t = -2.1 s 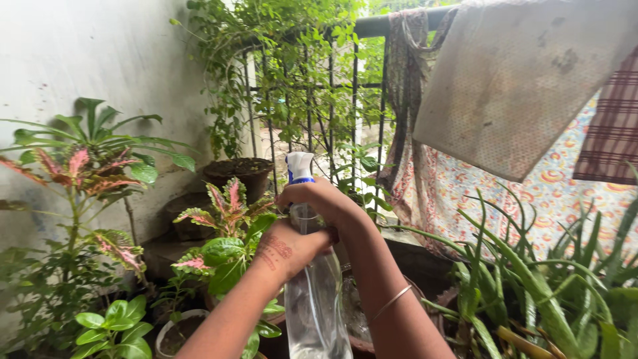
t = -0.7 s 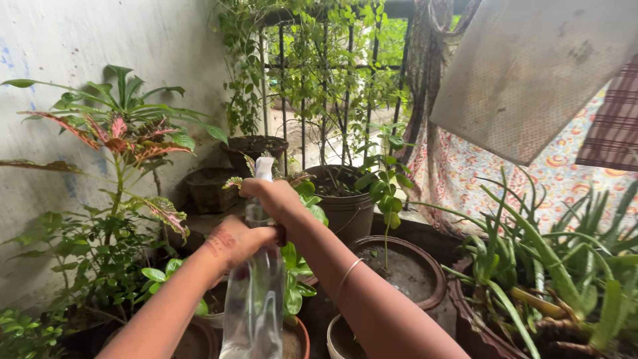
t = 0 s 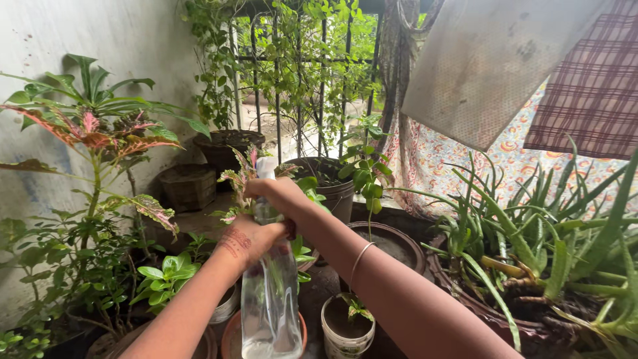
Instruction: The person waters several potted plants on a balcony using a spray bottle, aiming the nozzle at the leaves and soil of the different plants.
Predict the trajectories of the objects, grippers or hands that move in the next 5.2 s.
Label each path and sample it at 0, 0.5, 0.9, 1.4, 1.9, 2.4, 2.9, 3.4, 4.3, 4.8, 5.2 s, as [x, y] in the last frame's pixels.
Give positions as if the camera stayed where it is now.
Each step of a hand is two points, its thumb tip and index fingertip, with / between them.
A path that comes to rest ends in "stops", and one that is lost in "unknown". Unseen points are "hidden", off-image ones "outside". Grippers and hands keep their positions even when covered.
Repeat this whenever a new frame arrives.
clear spray bottle with white and blue nozzle: [269, 259] [291, 253] [275, 251] [245, 250] [201, 233] [175, 236] [146, 247] [134, 254] [97, 201] [55, 191] [23, 193]
left hand: [290, 229]/[275, 242] [310, 218]/[301, 225] [293, 215]/[288, 226] [262, 215]/[257, 218] [232, 207]/[211, 207] [208, 209]/[188, 212] [177, 220]/[148, 227] [166, 221]/[142, 231] [135, 190]/[116, 175] [89, 164]/[77, 155] [63, 166]/[33, 152]
right hand: [247, 190]/[251, 197] [270, 185]/[269, 191] [255, 184]/[260, 191] [226, 182]/[237, 189] [171, 165]/[172, 158] [144, 168]/[143, 162] [109, 176]/[105, 167] [89, 184]/[91, 174] [33, 131]/[67, 119] outside/[19, 99] outside

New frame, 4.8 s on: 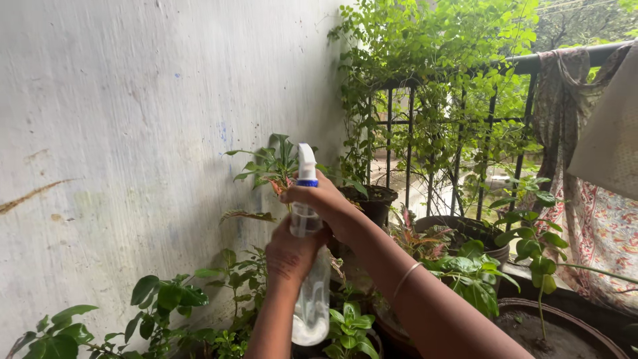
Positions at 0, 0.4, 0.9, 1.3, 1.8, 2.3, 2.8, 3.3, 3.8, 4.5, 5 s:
clear spray bottle with white and blue nozzle: [308, 245] [289, 244] [292, 243] [285, 244] [304, 252] [339, 250] [361, 251] [377, 255] [375, 263] [346, 272] [336, 279]
left hand: [333, 229]/[316, 219] [317, 228]/[291, 215] [323, 228]/[294, 215] [313, 228]/[290, 215] [332, 235]/[310, 229] [365, 239]/[343, 228] [388, 241]/[364, 229] [406, 244]/[384, 234] [404, 250]/[381, 241] [373, 256]/[343, 245] [365, 257]/[330, 258]
right hand: [287, 198]/[295, 181] [272, 193]/[281, 188] [274, 192]/[281, 185] [264, 191]/[272, 180] [287, 198]/[292, 191] [329, 199]/[330, 189] [351, 202]/[351, 189] [365, 204]/[363, 198] [362, 211]/[358, 206] [330, 217]/[324, 207] [315, 218]/[307, 216]

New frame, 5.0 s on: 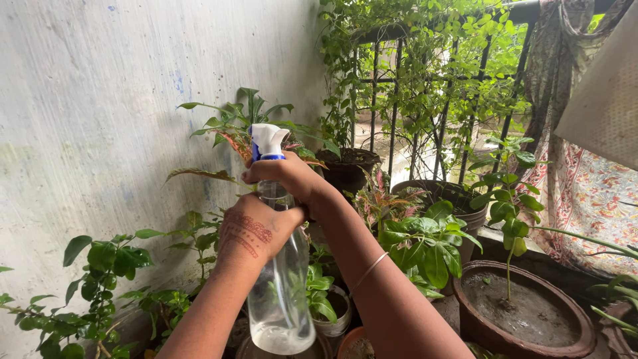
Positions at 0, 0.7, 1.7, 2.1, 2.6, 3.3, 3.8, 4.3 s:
clear spray bottle with white and blue nozzle: [276, 239] [303, 244] [334, 241] [346, 238] [352, 239] [366, 238] [360, 246] [327, 254]
left hand: [306, 215]/[273, 217] [328, 209]/[303, 218] [357, 213]/[330, 216] [373, 208]/[345, 216] [379, 209]/[349, 216] [393, 209]/[359, 211] [390, 219]/[355, 223] [353, 225]/[325, 232]
right hand: [250, 172]/[245, 170] [276, 177]/[274, 181] [310, 180]/[307, 181] [324, 178]/[322, 179] [327, 179]/[322, 180] [343, 178]/[338, 182] [340, 191]/[335, 183] [305, 199]/[302, 195]

